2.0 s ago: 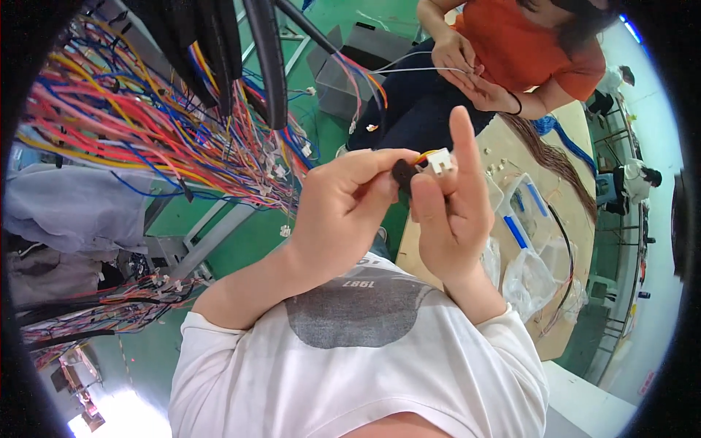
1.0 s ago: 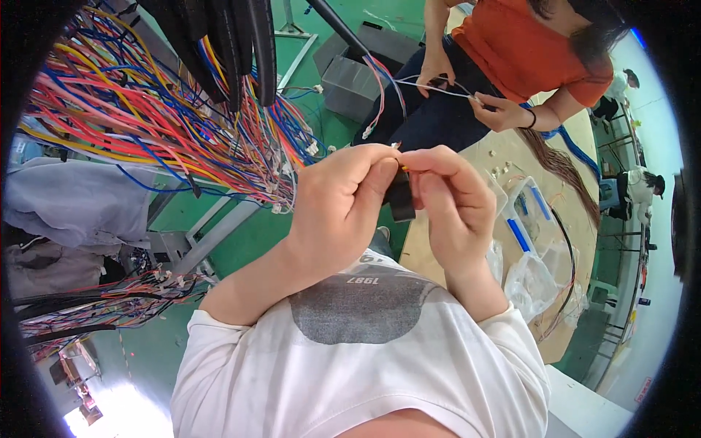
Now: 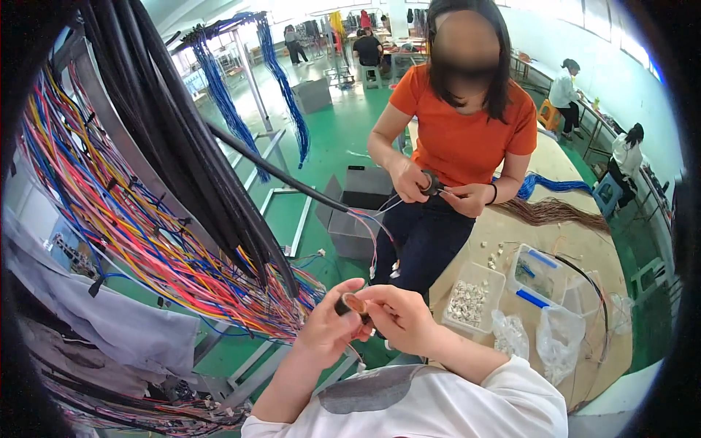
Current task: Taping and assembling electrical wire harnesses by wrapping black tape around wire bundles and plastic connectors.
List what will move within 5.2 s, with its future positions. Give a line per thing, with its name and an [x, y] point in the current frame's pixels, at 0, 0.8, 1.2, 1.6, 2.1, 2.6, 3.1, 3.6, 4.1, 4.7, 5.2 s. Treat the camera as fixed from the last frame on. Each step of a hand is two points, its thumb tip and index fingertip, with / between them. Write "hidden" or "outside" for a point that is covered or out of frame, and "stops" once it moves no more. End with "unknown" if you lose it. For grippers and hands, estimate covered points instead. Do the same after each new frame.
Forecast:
black tape roll: [349, 306] [352, 313] [351, 303] [359, 342] [358, 328] [326, 335] [363, 310] [367, 304] [334, 288] [356, 287] [375, 302]
red and yellow wire bundle with white connector: [364, 312] [357, 311] [359, 313] [362, 317] [363, 322] [364, 327] [378, 308] [396, 291] [387, 296] [390, 292] [398, 286]
left hand: [364, 317]/[360, 284] [362, 323]/[357, 312] [366, 319]/[360, 287] [362, 349]/[354, 321] [366, 333]/[358, 303] [329, 339]/[340, 309] [379, 318]/[368, 301] [377, 321]/[364, 278] [340, 303]/[353, 269] [374, 304]/[361, 260] [392, 319]/[368, 270]
right hand: [371, 306]/[364, 294] [363, 321]/[353, 309] [363, 315]/[355, 309] [366, 305]/[362, 302] [361, 322]/[352, 315] [376, 309]/[366, 306] [381, 291]/[373, 285] [373, 316]/[382, 294] [388, 294]/[394, 296] [388, 288]/[396, 290] [393, 280]/[402, 281]

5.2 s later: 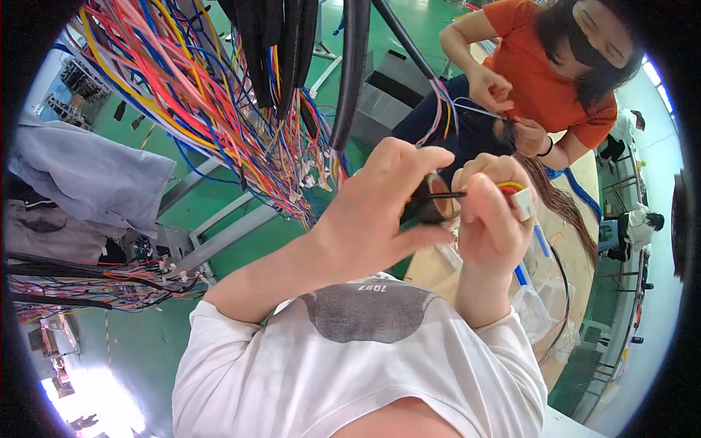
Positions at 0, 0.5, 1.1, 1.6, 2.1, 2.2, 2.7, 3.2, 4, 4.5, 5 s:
black tape roll: [432, 199] [391, 208] [403, 203] [431, 263] [432, 214] [410, 213] [379, 216] [467, 213] [437, 179] [443, 171] [431, 191]
red and yellow wire bundle with white connector: [473, 193] [487, 186] [432, 142] [452, 212] [458, 125] [452, 139] [433, 124] hidden hidden hidden hidden
blue and brown wire bundle with white connector: hidden hidden hidden hidden hidden [378, 187] [378, 187] [435, 213] [438, 187] [437, 175] [441, 167]
left hand: [443, 229]/[440, 155] [422, 223]/[421, 148] [398, 173]/[395, 173] [421, 228]/[411, 227] [410, 148]/[411, 136] [402, 151]/[406, 142] [408, 133]/[417, 115] [427, 217]/[427, 213] [425, 210]/[426, 212] [423, 194]/[434, 158] [415, 181]/[426, 167]
right hand: [476, 183]/[481, 190] [494, 172]/[494, 186] [388, 192]/[406, 165] [413, 252]/[413, 260] [429, 218]/[423, 216] [401, 220]/[403, 208] [369, 221]/[369, 216] [476, 209]/[459, 205] [454, 191]/[439, 185] [459, 169]/[438, 170] [445, 202]/[469, 147]

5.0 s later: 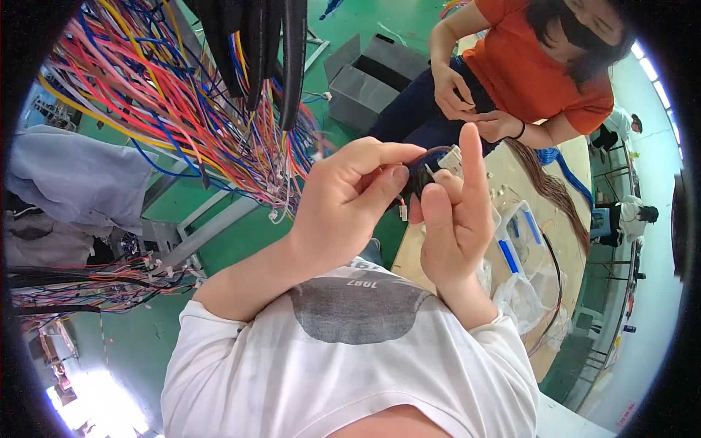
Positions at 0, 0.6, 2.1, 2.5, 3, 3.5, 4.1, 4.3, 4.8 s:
black tape roll: [419, 180] [415, 181] [392, 171] [411, 210] [401, 171] [402, 224] [355, 161] [342, 145] [346, 207]
blue and brown wire bundle with white connector: [432, 154] [431, 162] [416, 183] [412, 183] [399, 197] hidden hidden hidden [340, 166]
left hand: [403, 169]/[415, 153] [403, 180]/[421, 166] [396, 196]/[396, 182] [401, 197]/[396, 191] [402, 207]/[400, 146] [360, 146]/[411, 189] [347, 177]/[340, 144] [360, 174]/[352, 118] [303, 173]/[325, 160]
right hand: [435, 192]/[462, 134] [429, 191]/[476, 133] [442, 179]/[416, 184] [428, 173]/[413, 176] [424, 177]/[418, 193] [416, 179]/[406, 203] [352, 175]/[360, 178] [366, 167]/[364, 174] [384, 159]/[380, 186]

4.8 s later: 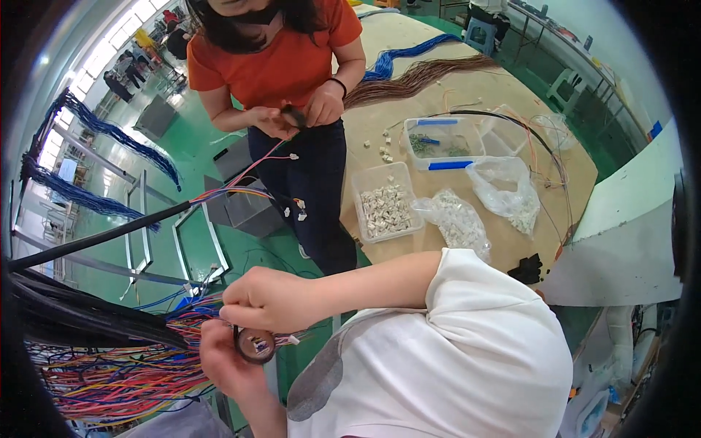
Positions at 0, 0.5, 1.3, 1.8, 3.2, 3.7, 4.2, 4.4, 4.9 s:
black tape roll: [255, 344] [262, 338] [271, 330] [209, 349] hidden hidden hidden hidden [298, 244]
blue and brown wire bundle with white connector: [234, 326] [249, 328] [273, 330] [253, 330] [245, 301] hidden hidden hidden [251, 271]
left hand: [211, 363]/[224, 334] [267, 333]/[248, 319] [288, 336]/[263, 312] [220, 361]/[213, 314] [258, 326]/[246, 322] [265, 229]/[261, 214] [259, 226]/[249, 215] [245, 256]/[237, 242] [210, 341]/[193, 330]
right hand: [228, 313]/[252, 316] [257, 339]/[271, 327] [260, 325]/[285, 323] [254, 303]/[286, 314] [279, 262]/[284, 274] unknown

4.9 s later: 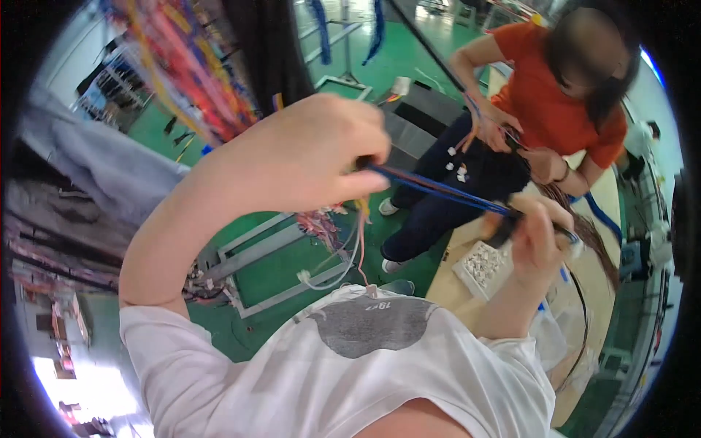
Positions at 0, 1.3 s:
black tape roll: [503, 228] [428, 193]
left hand: [376, 190]/[369, 163] [436, 233]/[435, 188]
right hand: [534, 204]/[518, 207] [461, 188]/[449, 213]

